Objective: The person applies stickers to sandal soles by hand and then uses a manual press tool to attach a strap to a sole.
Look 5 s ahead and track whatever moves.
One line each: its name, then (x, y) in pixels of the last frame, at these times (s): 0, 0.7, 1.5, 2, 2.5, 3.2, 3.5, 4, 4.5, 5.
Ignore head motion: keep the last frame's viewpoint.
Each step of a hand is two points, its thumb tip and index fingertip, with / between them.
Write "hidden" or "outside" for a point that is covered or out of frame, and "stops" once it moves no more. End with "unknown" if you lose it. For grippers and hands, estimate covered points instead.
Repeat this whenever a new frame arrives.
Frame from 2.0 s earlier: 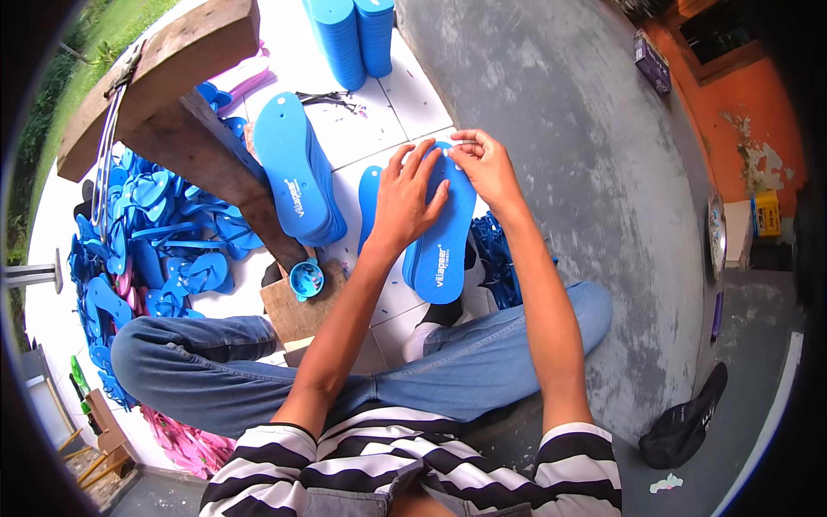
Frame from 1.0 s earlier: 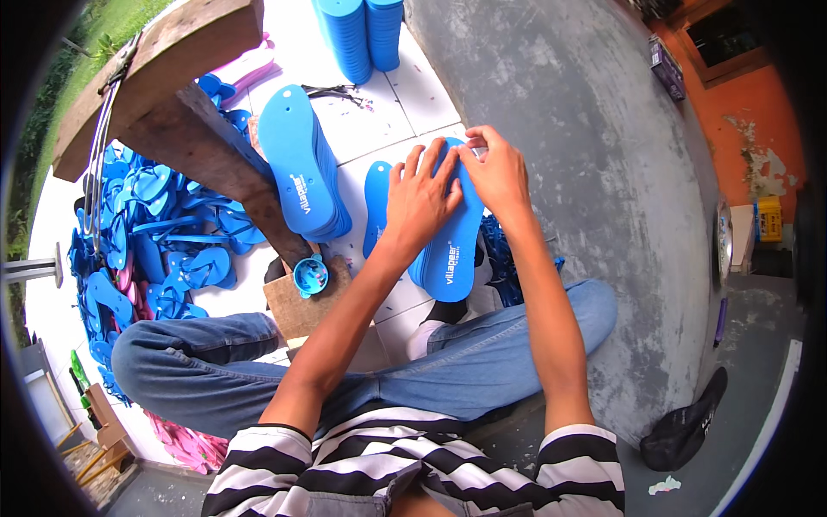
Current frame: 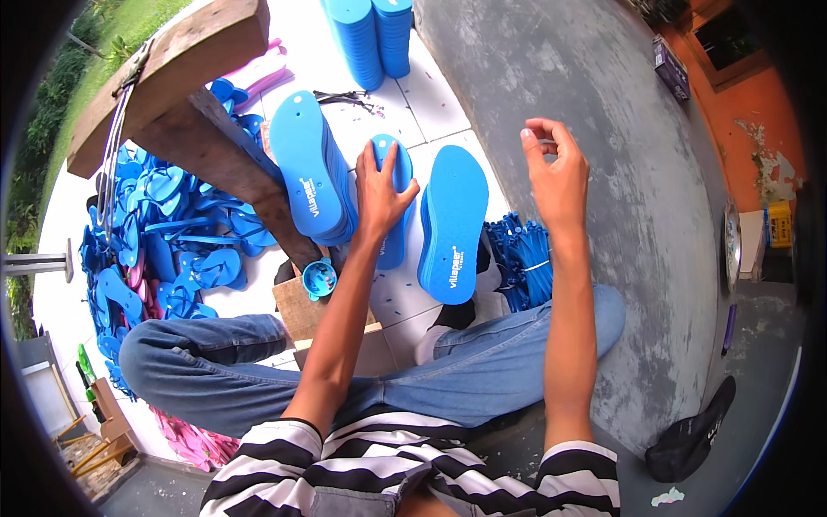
blue sandal sole: (454, 222) (454, 222) (454, 222) (454, 222) (454, 222) (401, 191) (389, 213) stops
left hand: (412, 182)/(393, 142) (407, 220)/(384, 184) (467, 196)/(452, 157) (467, 198)/(455, 157) (471, 196)/(457, 154) (422, 170)/(391, 128) (407, 202)/(387, 166) (405, 218)/(380, 180) (413, 188)/(397, 162) (463, 201)/(452, 160)
right hand: (529, 133)/(532, 127) (492, 139)/(493, 129) (464, 154)/(464, 139) (467, 155)/(471, 141) (479, 139)/(488, 129) (515, 127)/(519, 118) (509, 125)/(514, 117) (501, 129)/(506, 119) (462, 149)/(461, 132) (469, 150)/(474, 129)

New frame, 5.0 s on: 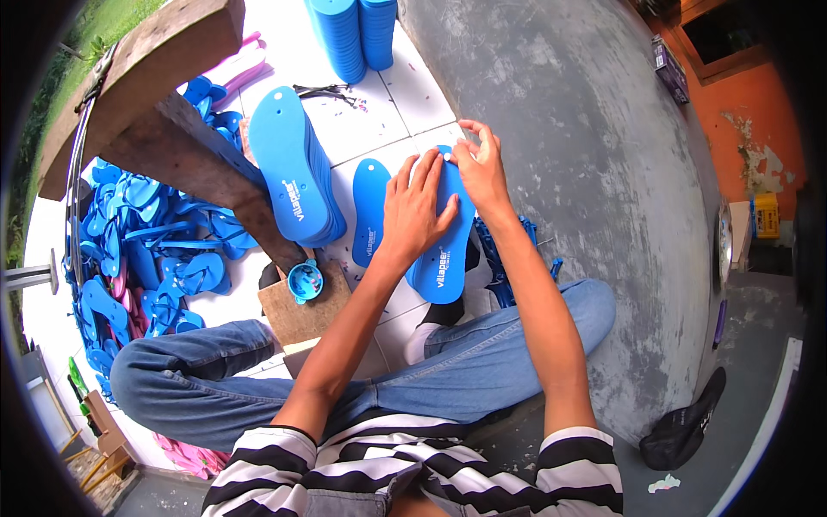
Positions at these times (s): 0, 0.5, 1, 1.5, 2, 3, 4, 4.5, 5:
blue sandal sole: (443, 227) (443, 227) (444, 226) (391, 189) (374, 215) (373, 232) stops
white sticker sheet: hidden hidden hidden hidden hidden hidden (502, 181) (385, 110) (406, 112)
left hand: (451, 198)/(439, 156) (453, 198)/(439, 157) (469, 207)/(442, 155) (412, 162)/(382, 114) (391, 211)/(367, 173) (392, 211)/(367, 174) (419, 172)/(421, 166) (384, 161)/(385, 158) (378, 149)/(379, 144)
right hand: (457, 145)/(462, 124) (449, 149)/(458, 125) (488, 129)/(497, 105) (501, 130)/(513, 106) (491, 132)/(503, 106) (484, 136)/(492, 116) (523, 178)/(521, 179) (410, 195)/(411, 162) (460, 134)/(458, 125)

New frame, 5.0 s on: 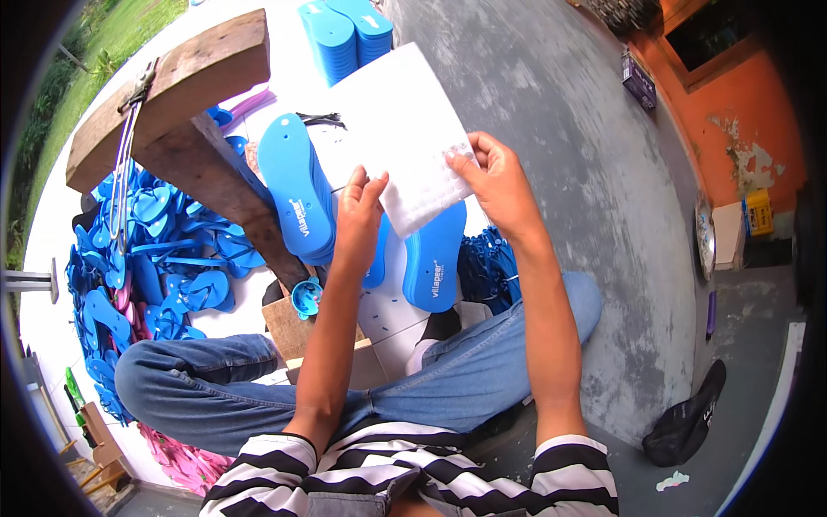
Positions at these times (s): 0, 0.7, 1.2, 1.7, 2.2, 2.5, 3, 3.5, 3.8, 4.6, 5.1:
white sticker sheet: (401, 137) (350, 164) (383, 194) (383, 202) (381, 202) (382, 203) (381, 201) (382, 199) (383, 195) stops
left hand: (376, 171)/(377, 167) (336, 167)/(338, 156) (376, 174)/(381, 162) (383, 172)/(392, 170) (373, 169)/(379, 168) (384, 171)/(385, 172) (377, 169)/(376, 174) (386, 171)/(382, 175) (386, 172)/(379, 177) (376, 167)/(378, 174) (374, 167)/(374, 175)
right hand: (449, 156)/(448, 147) (405, 207)/(418, 216) (397, 178)/(403, 162) (401, 178)/(405, 167) (397, 183)/(407, 164) (400, 184)/(408, 160) (404, 186)/(409, 160) (402, 186)/(407, 141) (398, 188)/(399, 145) (400, 186)/(402, 134) (399, 193)/(381, 146)

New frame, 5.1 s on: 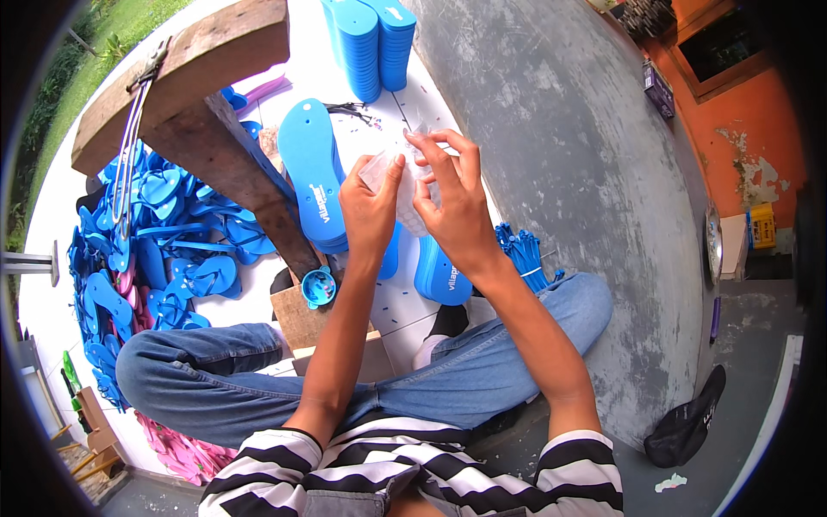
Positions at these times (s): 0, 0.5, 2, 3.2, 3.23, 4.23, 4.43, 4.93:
blue sandal sole: (445, 246) (445, 246) (445, 246) (461, 233) (461, 233) (388, 227) stops
white sticker sheet: (403, 184) (472, 163) (494, 258) stops
left hand: (399, 156)/(397, 165) (478, 200)/(482, 186) (457, 208)/(448, 171) (487, 228)/(454, 173) (486, 227)/(454, 173) (403, 223)/(385, 186) stops
right hand: (424, 184)/(412, 135) (477, 151)/(505, 108) (460, 174)/(459, 183) (492, 147)/(495, 151) (491, 146)/(494, 149) (491, 139)/(496, 140) (485, 144)/(488, 146) (467, 156)/(469, 149)

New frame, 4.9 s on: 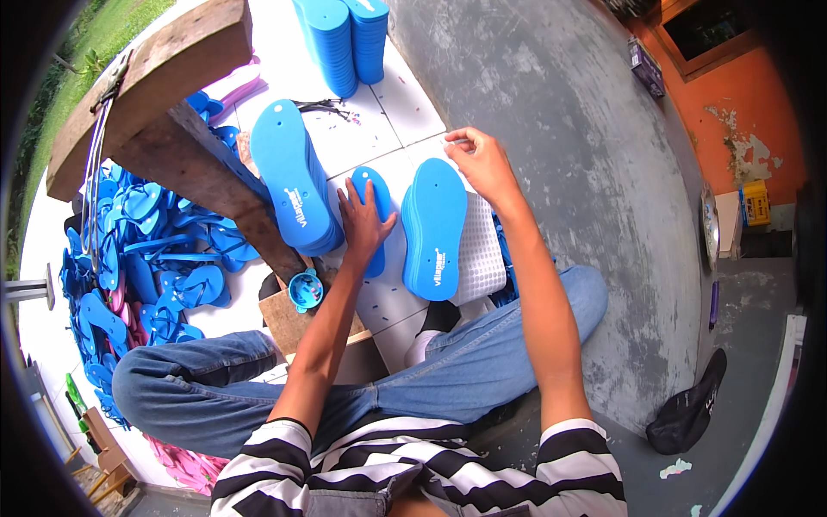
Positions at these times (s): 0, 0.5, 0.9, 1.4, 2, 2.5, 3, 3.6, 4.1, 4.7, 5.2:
blue sandal sole: (438, 229) (438, 229) (438, 229) (438, 229) (421, 212) (373, 224) stops
left hand: (388, 213)/(367, 181) (436, 199)/(423, 167) (440, 205)/(430, 169) (443, 205)/(439, 168) (444, 196)/(416, 149) (389, 217)/(374, 177) (387, 218)/(369, 179) (440, 204)/(423, 169) (462, 241)/(438, 187) (456, 220)/(431, 176) (457, 219)/(436, 177)
right hand: (447, 146)/(449, 139) (442, 168)/(443, 155) (440, 168)/(442, 159) (451, 159)/(457, 150) (480, 132)/(484, 129) (443, 153)/(441, 143) (438, 151)/(436, 142) (445, 152)/(452, 135) (465, 143)/(472, 130) (452, 154)/(464, 137) (445, 161)/(461, 139)

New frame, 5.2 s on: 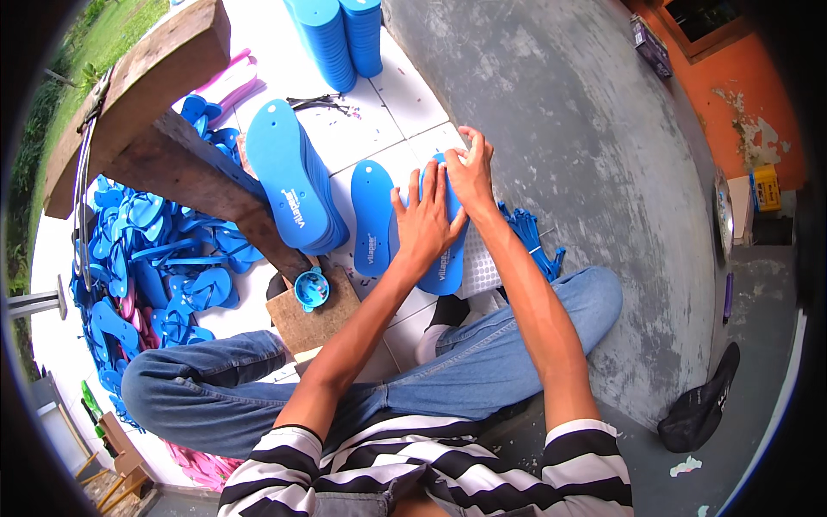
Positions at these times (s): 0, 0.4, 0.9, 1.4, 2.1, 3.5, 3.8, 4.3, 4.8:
blue sandal sole: (446, 226) (446, 224) (417, 203) (372, 214) (370, 215) (370, 215) (370, 215) hidden hidden
blue sandal sole: hidden hidden (442, 226) (442, 226) (442, 226) (439, 224) (436, 218) (375, 213) (374, 212)
left hand: (463, 211)/(440, 168) (474, 210)/(445, 162) (445, 188)/(403, 141) (392, 205)/(359, 170) (419, 185)/(406, 159) (466, 206)/(444, 162) (461, 201)/(420, 155) (393, 200)/(359, 165) (398, 203)/(359, 169)
right hand: (448, 152)/(464, 128) (459, 135)/(472, 107) (475, 128)/(490, 100) (468, 129)/(481, 101) (450, 151)/(455, 136) (483, 118)/(489, 108) (496, 110)/(500, 100) (485, 112)/(487, 101) (494, 170)/(489, 161)

